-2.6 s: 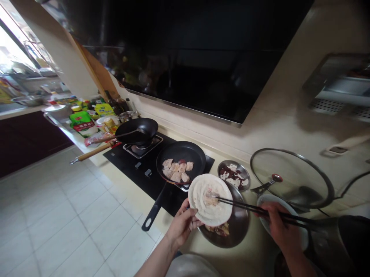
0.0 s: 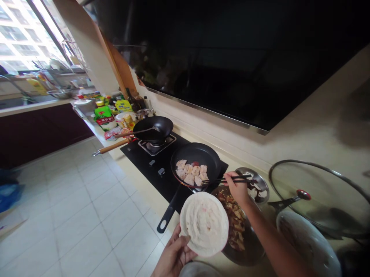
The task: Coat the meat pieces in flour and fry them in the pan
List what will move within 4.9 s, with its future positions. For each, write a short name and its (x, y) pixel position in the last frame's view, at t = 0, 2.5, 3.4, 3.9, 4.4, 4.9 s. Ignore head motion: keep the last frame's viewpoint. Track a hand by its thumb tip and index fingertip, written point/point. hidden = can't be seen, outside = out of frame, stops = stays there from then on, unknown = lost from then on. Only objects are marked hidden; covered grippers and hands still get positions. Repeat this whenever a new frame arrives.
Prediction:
white bowl of flour: (204, 224) (192, 212) (190, 210) (186, 232) (209, 250) (231, 213)
pair of long black chopsticks: (230, 180) (287, 243) (265, 217) (261, 230) (255, 249) (304, 253)
piece of meat: hidden hidden (229, 199) (215, 218) (194, 246) (229, 210)
left hand: (192, 236)/(187, 219) (185, 222)/(188, 220) (185, 223)/(181, 217) (178, 253)/(171, 234) (193, 270)/(189, 242) (218, 227)/(212, 208)
right hand: (225, 173)/(225, 179) (289, 234)/(283, 238) (265, 212)/(260, 214) unknown

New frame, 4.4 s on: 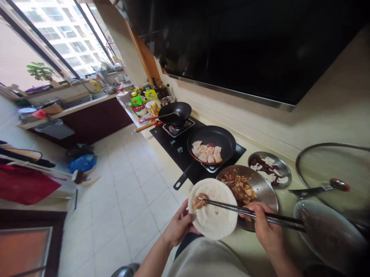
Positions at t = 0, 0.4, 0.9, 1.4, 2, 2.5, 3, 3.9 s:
white bowl of flour: (213, 209) (237, 185) (239, 181) (243, 186) (241, 186) (236, 183) (233, 185) (203, 163)
pair of long black chopsticks: (254, 214) (305, 221) (294, 222) (307, 221) (306, 227) (299, 227) (288, 224) (266, 167)
piece of meat: (200, 202) (232, 178) (236, 172) (241, 177) (240, 176) (245, 176) (239, 174) (221, 144)
left hand: (197, 216)/(197, 200) (222, 193)/(219, 179) (228, 184)/(224, 172) (227, 188)/(225, 177) (228, 189)/(224, 178) (224, 187)/(220, 176) (221, 189)/(217, 179) (194, 170)/(190, 163)
right hand: (257, 206)/(249, 211) (313, 221)/(295, 216) (299, 228)/(289, 224) (308, 219)/(296, 214) (313, 234)/(303, 229) (311, 241)/(300, 232) (296, 234)/(289, 229) (269, 162)/(262, 164)

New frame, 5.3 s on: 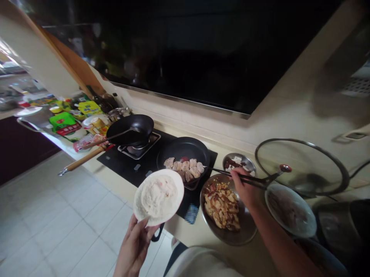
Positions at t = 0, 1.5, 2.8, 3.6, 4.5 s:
white bowl of flour: (159, 197) (209, 209) (221, 199) (215, 199) (216, 204)
pair of long black chopsticks: (237, 176) hidden hidden (297, 235) (280, 223)
left hand: (149, 218)/(145, 204) (201, 222)/(193, 208) (211, 211)/(203, 196) (204, 213)/(196, 197) (204, 217)/(197, 201)

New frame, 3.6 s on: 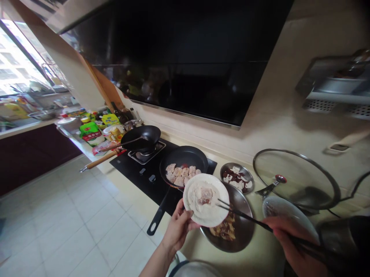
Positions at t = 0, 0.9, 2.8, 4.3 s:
white bowl of flour: (206, 200) (207, 204) (207, 206) (199, 204)
pair of long black chopsticks: (271, 229) (259, 219) hidden (233, 227)
piece of meat: (205, 195) (207, 198) hidden (195, 194)
left hand: (195, 210)/(190, 198) (195, 214)/(191, 202) (195, 216)/(191, 202) (189, 215)/(185, 205)
right hand: (274, 229)/(266, 228) (261, 214)/(255, 217) unknown

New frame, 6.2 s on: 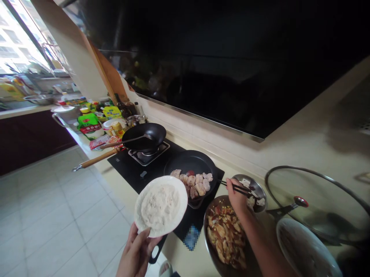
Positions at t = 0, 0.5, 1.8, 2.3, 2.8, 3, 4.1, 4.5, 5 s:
white bowl of flour: (161, 206) (159, 207) (178, 253) (188, 258) (210, 248) (208, 243) (214, 233) (217, 235) (227, 237)
pair of long black chopsticks: (236, 188) (225, 184) (266, 266) (288, 264) (280, 273) outside (295, 269) (290, 261) (286, 254)
piece of meat: hidden hidden hidden (229, 230) (208, 240) (207, 247) (212, 224) (215, 222) (218, 220)
left hand: (152, 228)/(145, 213) (150, 228)/(143, 215) outside/(157, 258) outside/(167, 260) (198, 268)/(191, 242) (196, 265)/(190, 239) (201, 256)/(194, 231) (205, 254)/(198, 230) (214, 252)/(206, 227)
right hand: (227, 179)/(226, 185) (221, 179)/(220, 183) (260, 261)/(255, 262) (289, 253)/(281, 256) (282, 264)/(272, 269) outside (304, 270)/(293, 265) unknown

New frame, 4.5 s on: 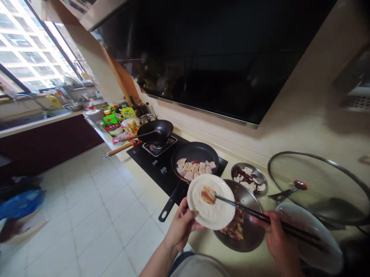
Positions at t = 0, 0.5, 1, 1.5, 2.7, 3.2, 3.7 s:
white bowl of flour: (211, 202) (220, 203) (217, 201) (215, 200) (220, 195) (218, 197) (219, 199)
pair of long black chopsticks: (272, 221) (273, 220) (271, 236) (272, 238) (284, 232) (287, 226) (272, 223)
piece of meat: (211, 194) (215, 195) (216, 198) (212, 198) (223, 187) (221, 189) (213, 190)
left hand: (200, 212)/(197, 199) (207, 211)/(203, 197) (205, 210)/(200, 198) (203, 213)/(198, 197) (209, 205)/(203, 192) (206, 207)/(201, 193) (208, 207)/(204, 195)

